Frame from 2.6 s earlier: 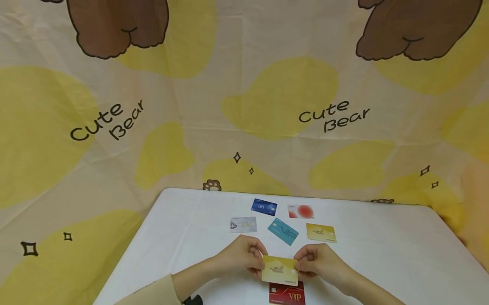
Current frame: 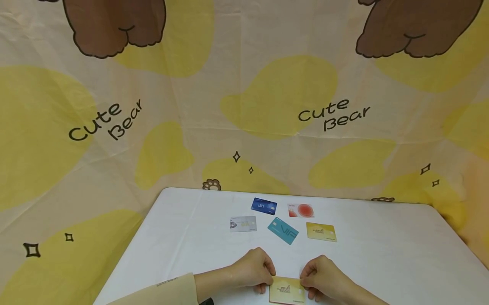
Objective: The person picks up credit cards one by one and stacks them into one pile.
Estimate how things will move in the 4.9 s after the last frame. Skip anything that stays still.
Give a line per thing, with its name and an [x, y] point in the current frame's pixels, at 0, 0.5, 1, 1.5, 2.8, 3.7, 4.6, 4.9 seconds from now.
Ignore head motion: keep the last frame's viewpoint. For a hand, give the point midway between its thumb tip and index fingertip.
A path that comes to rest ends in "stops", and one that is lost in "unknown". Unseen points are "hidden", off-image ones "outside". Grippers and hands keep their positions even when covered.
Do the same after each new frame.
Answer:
left hand: [270, 283] [269, 283] [270, 259] [265, 230] [273, 223] stops
right hand: [299, 286] [299, 286] [303, 269] [301, 240] [298, 224] [290, 233] stops

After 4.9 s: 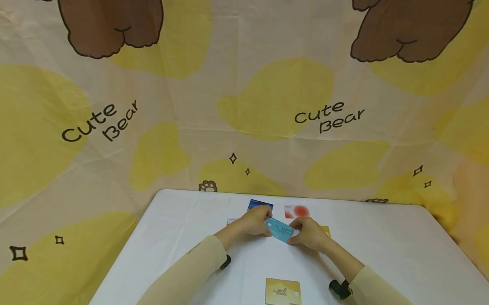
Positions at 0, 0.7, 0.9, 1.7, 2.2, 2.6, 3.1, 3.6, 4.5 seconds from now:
teal VIP card: [280, 230] [279, 229] [279, 229] [280, 228] [281, 234] [281, 237] [281, 242] [283, 245] [284, 252]
left hand: [270, 227] [268, 225] [268, 222] [267, 222] [267, 228] [267, 231] [267, 236] [269, 239] [270, 248]
right hand: [286, 237] [287, 233] [287, 231] [289, 229] [290, 233] [291, 236] [291, 240] [293, 243] [295, 251]

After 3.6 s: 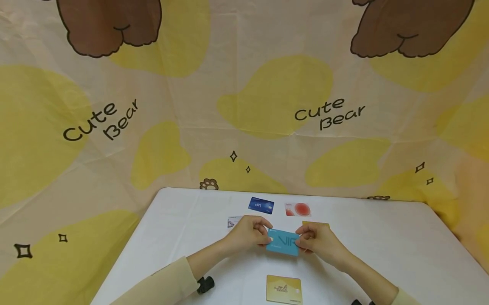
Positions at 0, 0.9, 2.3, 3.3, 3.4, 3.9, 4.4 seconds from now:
teal VIP card: [283, 242] [284, 250] [285, 275] [285, 287] stops
left hand: [269, 237] [270, 245] [270, 269] [270, 281] stops
right hand: [293, 241] [295, 248] [296, 272] [295, 283] stops

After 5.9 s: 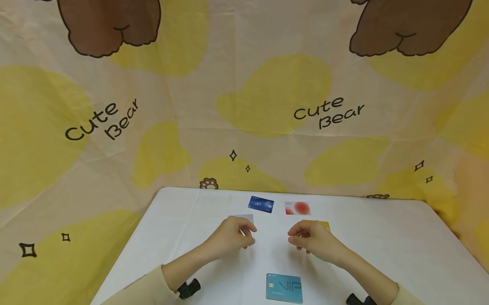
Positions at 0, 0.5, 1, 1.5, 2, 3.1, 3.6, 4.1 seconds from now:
left hand: [252, 239] [240, 225] [230, 215] [225, 213] [224, 214] [228, 224] stops
right hand: [286, 240] [276, 226] [270, 219] [263, 214] [257, 214] [249, 221] stops

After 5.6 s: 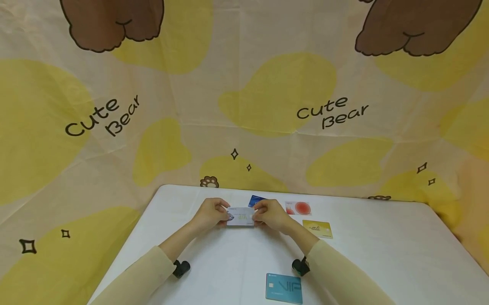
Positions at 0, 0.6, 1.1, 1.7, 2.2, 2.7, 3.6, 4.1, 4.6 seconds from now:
silver VIP card: [241, 216] [244, 217] [248, 219] [254, 222] [259, 227] [263, 231] [276, 246] [279, 254] [284, 263]
left hand: [227, 214] [229, 215] [234, 217] [239, 219] [244, 222] [248, 227] [260, 239] [264, 248] [269, 258]
right hand: [249, 215] [253, 217] [258, 218] [264, 220] [269, 225] [275, 229] [287, 242] [291, 251] [295, 261]

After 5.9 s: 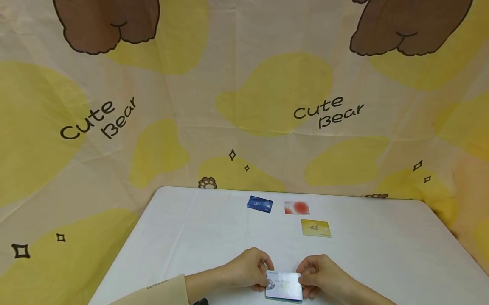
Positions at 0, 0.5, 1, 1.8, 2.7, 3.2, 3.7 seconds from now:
left hand: [268, 282] [268, 283] [267, 284] [268, 279] [277, 227] [284, 221] [293, 219]
right hand: [294, 280] [295, 283] [295, 285] [296, 282] [315, 240] [324, 228] [326, 222]

